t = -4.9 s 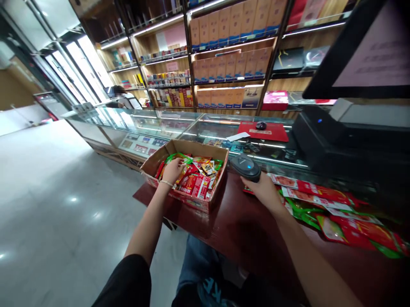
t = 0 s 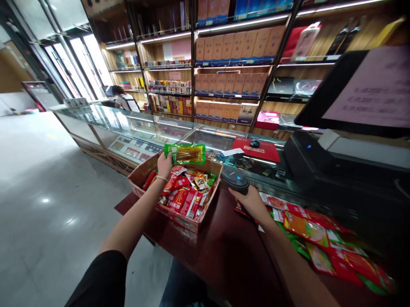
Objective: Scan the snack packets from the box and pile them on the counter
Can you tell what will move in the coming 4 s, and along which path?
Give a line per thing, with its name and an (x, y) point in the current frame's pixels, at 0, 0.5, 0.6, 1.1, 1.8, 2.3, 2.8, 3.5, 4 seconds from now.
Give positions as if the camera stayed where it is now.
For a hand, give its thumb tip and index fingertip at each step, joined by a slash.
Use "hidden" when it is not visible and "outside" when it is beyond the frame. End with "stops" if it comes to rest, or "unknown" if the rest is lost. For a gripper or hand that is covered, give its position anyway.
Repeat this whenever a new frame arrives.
black barcode scanner: (235, 179) (284, 204) (300, 213) (374, 275) (337, 286) (352, 291) outside (405, 302) (246, 201)
large green snack packet: hidden (240, 176) (246, 181) (263, 216) (261, 214) (259, 218) (312, 261) (322, 271) (322, 271)
right hand: (229, 189)/(234, 194) (274, 213)/(279, 198) (287, 221)/(293, 207) (349, 275)/(345, 277) (323, 293)/(331, 272) (337, 300)/(342, 288) outside (363, 296)/outside (235, 210)/(241, 217)

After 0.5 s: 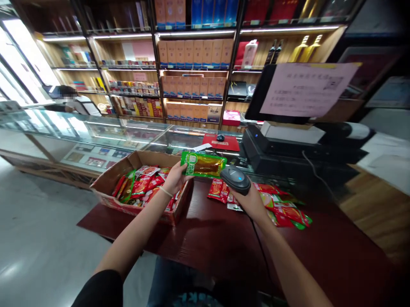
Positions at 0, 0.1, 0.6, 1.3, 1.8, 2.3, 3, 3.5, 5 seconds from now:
black barcode scanner: (236, 179) (247, 184) (289, 213) (273, 229) (281, 228) (352, 255) (303, 223) (209, 183) (207, 187)
large green snack packet: (204, 165) (209, 168) (226, 194) (226, 194) (225, 197) (261, 219) (267, 223) stops
long red snack packet: hidden hidden hidden hidden hidden hidden hidden (161, 197) (166, 172)
left hand: (189, 164)/(190, 161) (195, 167)/(195, 164) (216, 179)/(223, 181) (211, 184)/(220, 184) (215, 185)/(218, 185) (272, 222)/(284, 229) (255, 195)/(259, 190) (166, 181)/(167, 176) (161, 167)/(155, 166)
right hand: (229, 188)/(233, 176) (238, 191)/(243, 181) (276, 217)/(277, 221) (265, 237)/(270, 221) (273, 237)/(276, 229) (332, 256)/(338, 271) (285, 229)/(293, 246) (201, 192)/(207, 198) (203, 198)/(204, 185)

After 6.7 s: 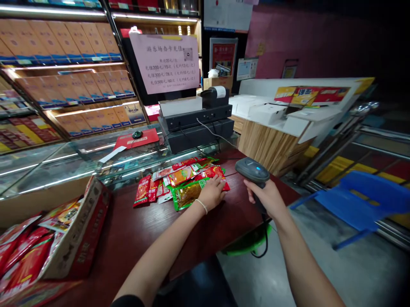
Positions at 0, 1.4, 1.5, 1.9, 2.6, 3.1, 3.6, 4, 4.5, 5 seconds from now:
black barcode scanner: (252, 171) (70, 191) (76, 190) (85, 183) (78, 209) (108, 168) (116, 159) (95, 182) (93, 187) (119, 163)
long red snack packet: (218, 178) (209, 180) stops
small orange snack packet: hidden hidden (86, 211) (67, 199) (57, 196) (85, 190) (134, 206) stops
left hand: (226, 193)/(225, 182) (56, 231)/(73, 214) (60, 231)/(80, 213) (42, 206)/(45, 206) (28, 201)/(34, 199) (65, 193)/(62, 193) (96, 184)/(101, 185) (50, 207)/(53, 204) (59, 216)/(62, 213) (30, 190)/(37, 185)
right hand: (243, 180)/(250, 188) (58, 212)/(82, 209) (64, 209)/(85, 206) (72, 202)/(91, 198) (74, 227)/(76, 212) (100, 184)/(111, 178) (108, 174)/(118, 169) (87, 198)/(94, 188) (83, 203)/(92, 193) (109, 179)/(124, 183)

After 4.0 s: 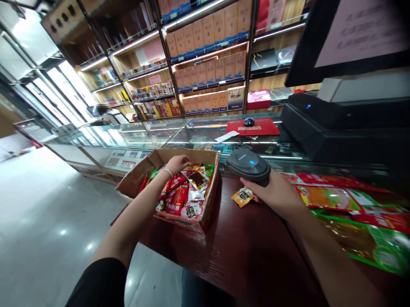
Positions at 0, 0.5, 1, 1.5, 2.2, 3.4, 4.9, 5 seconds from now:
black barcode scanner: (249, 165) (241, 168) (300, 157) (358, 190) (316, 197) outside (243, 167) (243, 167)
red-edged orange snack packet: hidden hidden (207, 150) (263, 188) (256, 182) (357, 201) (348, 204) (348, 204)
left hand: (190, 164)/(190, 162) (191, 172)/(191, 170) (209, 153)/(206, 149) (267, 190)/(274, 185) (252, 185)/(244, 178) (346, 204)/(358, 200) (194, 186)/(204, 175) (195, 186)/(201, 173)
right hand: (241, 179)/(242, 169) (233, 180)/(234, 173) (281, 173)/(289, 182) (339, 197)/(345, 211) (306, 209)/(310, 202) outside (234, 179)/(241, 186) (234, 179)/(242, 187)

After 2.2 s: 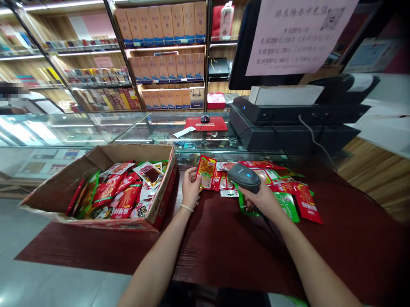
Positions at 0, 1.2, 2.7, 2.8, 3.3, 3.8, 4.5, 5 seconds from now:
black barcode scanner: (244, 177) (347, 163) (188, 157) (188, 157) (199, 151) (208, 153) (271, 131) (232, 142)
red-edged orange snack packet: (206, 171) (268, 177) (258, 178) stops
white packet of dark brown snack: (149, 173) (149, 173) (151, 175) (153, 175) (144, 146) (164, 147) (192, 175) (189, 183)
left hand: (202, 175)/(196, 169) (262, 180)/(269, 176) (148, 184)/(160, 171) (149, 184)/(157, 169) (142, 151)/(141, 152) (157, 154)/(156, 158) (195, 170)/(196, 165) (164, 156)/(166, 153)
right hand: (238, 187)/(242, 182) (325, 166)/(322, 176) (179, 169)/(188, 175) (179, 169)/(188, 176) (190, 164)/(198, 169) (201, 169)/(204, 163) (255, 146)/(260, 150) (222, 158)/(226, 163)

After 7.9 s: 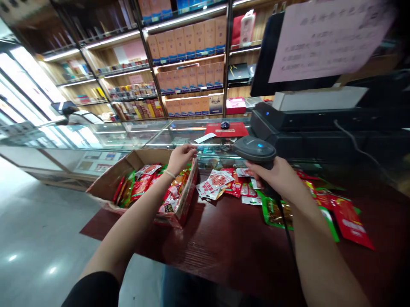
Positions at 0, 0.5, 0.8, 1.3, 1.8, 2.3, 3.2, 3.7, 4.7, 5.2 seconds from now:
black barcode scanner: (255, 151) (212, 170) (213, 169) (222, 162) (268, 160) (277, 186) (299, 183) (263, 176) (196, 161) (211, 161)
red-edged orange snack packet: hidden (176, 181) (182, 181) (178, 154) (201, 150) (234, 179) (248, 198) (240, 204) stops
red snack packet with white label: hidden hidden hidden hidden (148, 171) (148, 171) (148, 171) (148, 171) (147, 173) (159, 158)
left hand: (195, 151)/(197, 149) (165, 174)/(165, 174) (185, 182)/(178, 186) (173, 156)/(172, 157) (201, 162)/(197, 154) (237, 184)/(233, 180) (250, 204)/(250, 202) (187, 175)/(192, 170) (142, 185)/(145, 183) (155, 161)/(155, 160)
right hand: (244, 163)/(253, 170) (205, 182)/(215, 191) (205, 181)/(213, 188) (213, 175)/(220, 180) (253, 172)/(260, 182) (272, 194)/(275, 194) (290, 192)/(290, 196) (252, 189)/(256, 192) (187, 173)/(192, 175) (201, 175)/(208, 175)

